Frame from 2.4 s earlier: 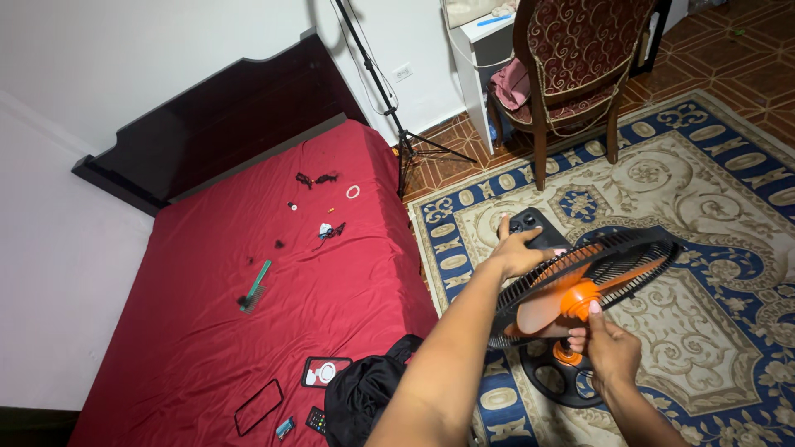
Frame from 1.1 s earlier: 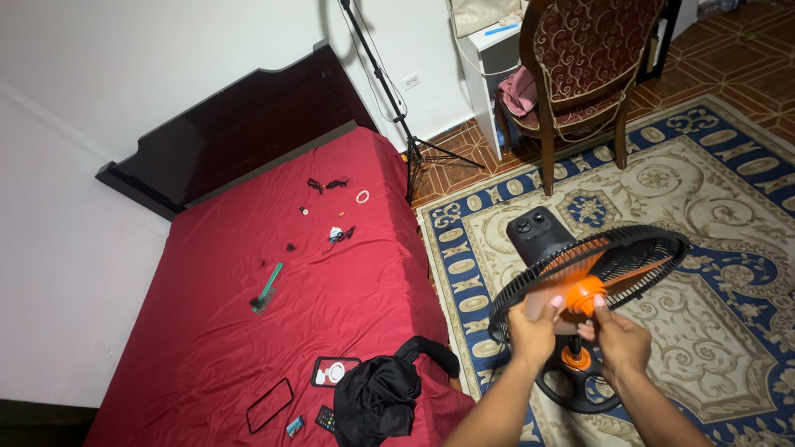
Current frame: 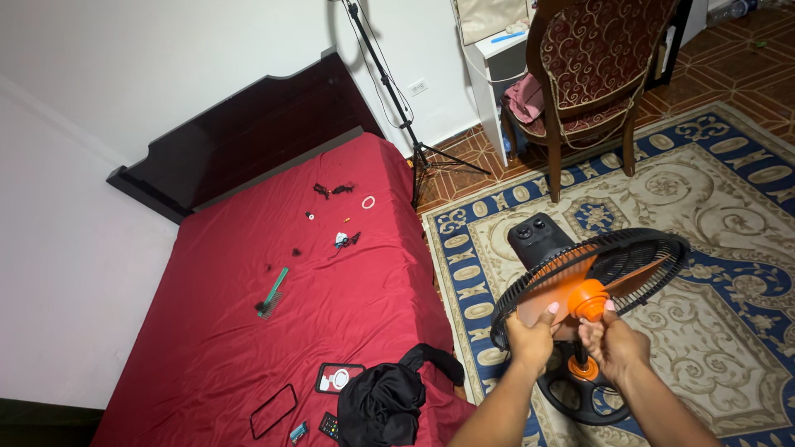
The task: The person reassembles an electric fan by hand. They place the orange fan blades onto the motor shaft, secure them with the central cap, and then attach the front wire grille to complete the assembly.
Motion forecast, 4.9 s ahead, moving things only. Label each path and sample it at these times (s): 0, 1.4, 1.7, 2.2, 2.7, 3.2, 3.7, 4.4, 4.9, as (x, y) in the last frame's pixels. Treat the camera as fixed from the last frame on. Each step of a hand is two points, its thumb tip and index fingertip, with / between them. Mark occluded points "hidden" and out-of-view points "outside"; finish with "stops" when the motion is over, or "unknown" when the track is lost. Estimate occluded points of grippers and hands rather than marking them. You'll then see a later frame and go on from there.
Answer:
orange blade cap: (595, 308) (607, 328) (608, 326) (616, 331) (615, 328) (611, 328) (612, 331) (616, 336) (615, 337)
orange fan blades: (585, 294) (598, 312) (600, 311) (607, 313) (606, 312) (603, 312) (604, 314) stops
left hand: (557, 302)/(529, 286) (568, 317)/(537, 300) (568, 316)/(538, 301) (574, 319)/(543, 311) (573, 320)/(542, 309) (572, 319)/(545, 302) (573, 320)/(545, 307) (578, 326)/(550, 311) (574, 327)/(543, 313)
right hand: (606, 297)/(583, 315) (617, 318)/(600, 334) (621, 317)/(595, 328) (640, 325)/(627, 333) (617, 334)/(621, 335) (616, 326)/(611, 335) (621, 325)/(615, 329) (617, 337)/(625, 339) (625, 325)/(608, 330)

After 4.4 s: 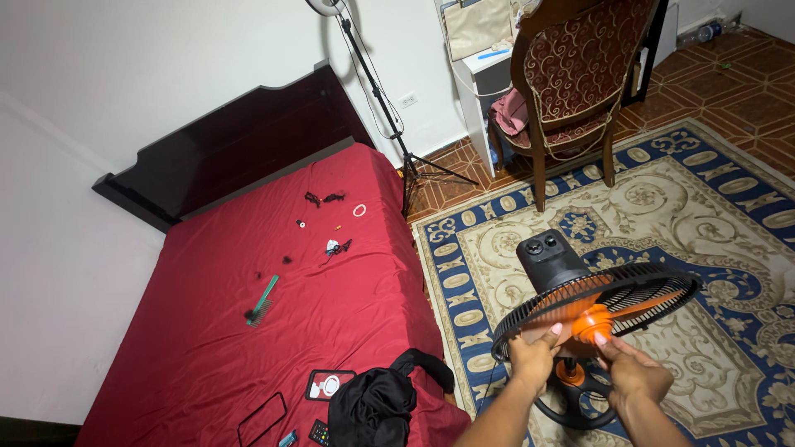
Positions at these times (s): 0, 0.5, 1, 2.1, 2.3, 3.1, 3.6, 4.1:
right hand: (597, 334)/(604, 336) (604, 322)/(589, 328) (618, 323)/(596, 338) (605, 334)/(604, 336) (605, 333)/(605, 337) (601, 330)/(598, 346) (605, 334)/(611, 336) (599, 338)/(613, 337)

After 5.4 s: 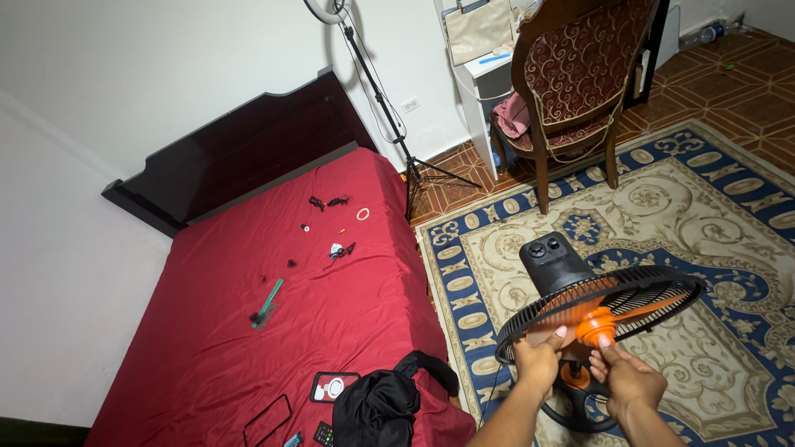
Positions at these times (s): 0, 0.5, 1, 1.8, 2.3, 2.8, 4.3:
left hand: (565, 324)/(538, 315) (564, 325)/(537, 316) (565, 324)/(538, 314) (554, 313)/(535, 308) (550, 315)/(533, 306) (553, 315)/(537, 308) (561, 316)/(538, 308)
right hand: (599, 334)/(600, 341) (612, 321)/(582, 339) (605, 335)/(605, 328) (585, 329)/(603, 302) (585, 327)/(616, 308) (589, 340)/(624, 307) (599, 346)/(602, 313)

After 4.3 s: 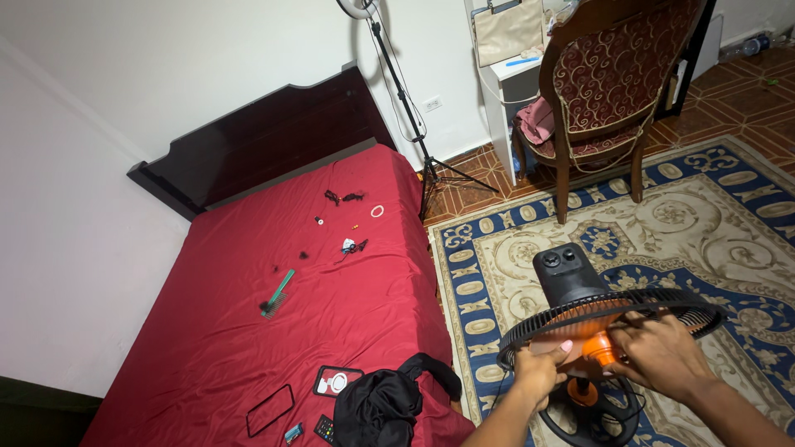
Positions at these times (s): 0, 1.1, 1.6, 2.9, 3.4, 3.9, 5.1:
orange fan blades: (595, 341) (609, 356) (617, 363) (619, 363) (620, 363) (620, 363) hidden
left hand: (573, 338)/(551, 327) (590, 357)/(576, 338) (595, 366)/(572, 350) (576, 370)/(573, 365) (565, 393)/(549, 374) outside outside
right hand: (612, 372)/(618, 338) (627, 387)/(630, 341) (634, 390)/(637, 351) (649, 385)/(633, 352) (649, 393)/(642, 358) outside outside

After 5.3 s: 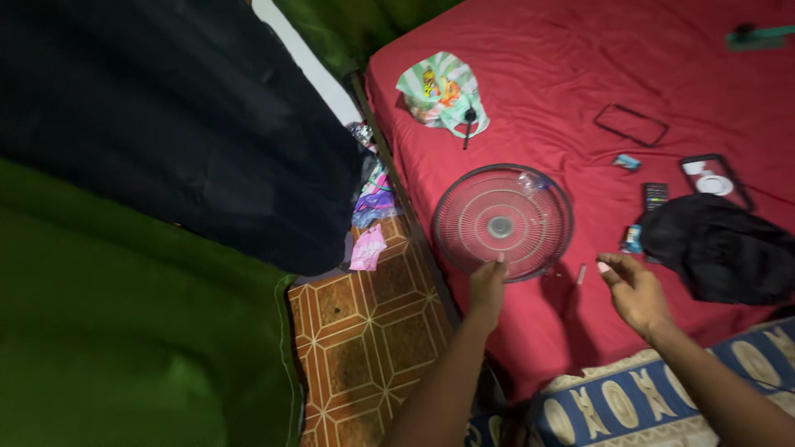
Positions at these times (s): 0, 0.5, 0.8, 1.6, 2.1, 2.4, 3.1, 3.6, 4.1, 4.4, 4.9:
front wire grille: (501, 225) (501, 225) (501, 225) (499, 224) (503, 226) (512, 236) (554, 238) (658, 261) outside outside outside
left hand: (502, 252)/(509, 266) (488, 236)/(490, 236) (475, 232)/(456, 232) (447, 244)/(436, 241) (444, 249)/(435, 238) (448, 252)/(438, 238) (475, 238)/(465, 220) (557, 221)/(545, 214) (667, 275)/(661, 240) (749, 308)/(750, 278) outside
right hand: (604, 268)/(600, 258) (562, 249)/(565, 237) (563, 245)/(581, 230) (573, 228)/(569, 223) (579, 240)/(577, 238) (583, 264)/(588, 258) (638, 295)/(644, 287) (759, 368)/(777, 358) outside outside outside

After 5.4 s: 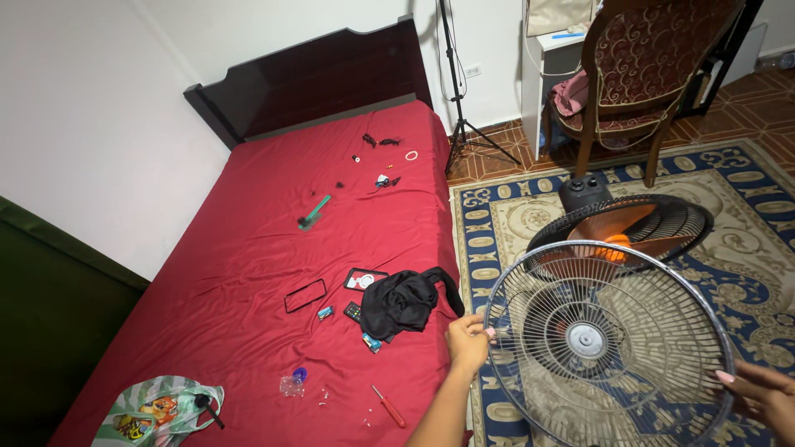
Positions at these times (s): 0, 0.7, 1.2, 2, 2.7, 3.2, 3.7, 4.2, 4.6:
front wire grille: (591, 343) (644, 355) (667, 346) (667, 287) (682, 283) (654, 264) (632, 264) (631, 261) (634, 252)
left hand: (495, 323)/(487, 308) (524, 332)/(522, 325) (550, 350)/(545, 346) (551, 264)/(565, 289) (633, 251)/(624, 243) (619, 229)/(614, 227) (621, 227)/(612, 225) (618, 220)/(611, 222) (620, 228)/(609, 215)
right hand: (709, 362)/(717, 354) (762, 320)/(748, 331) outside/(771, 269) (755, 227)/(745, 246) (744, 217)/(732, 236) (704, 268)/(714, 220) (676, 270)/(683, 220) (678, 258)/(678, 228) (683, 254)/(683, 229)

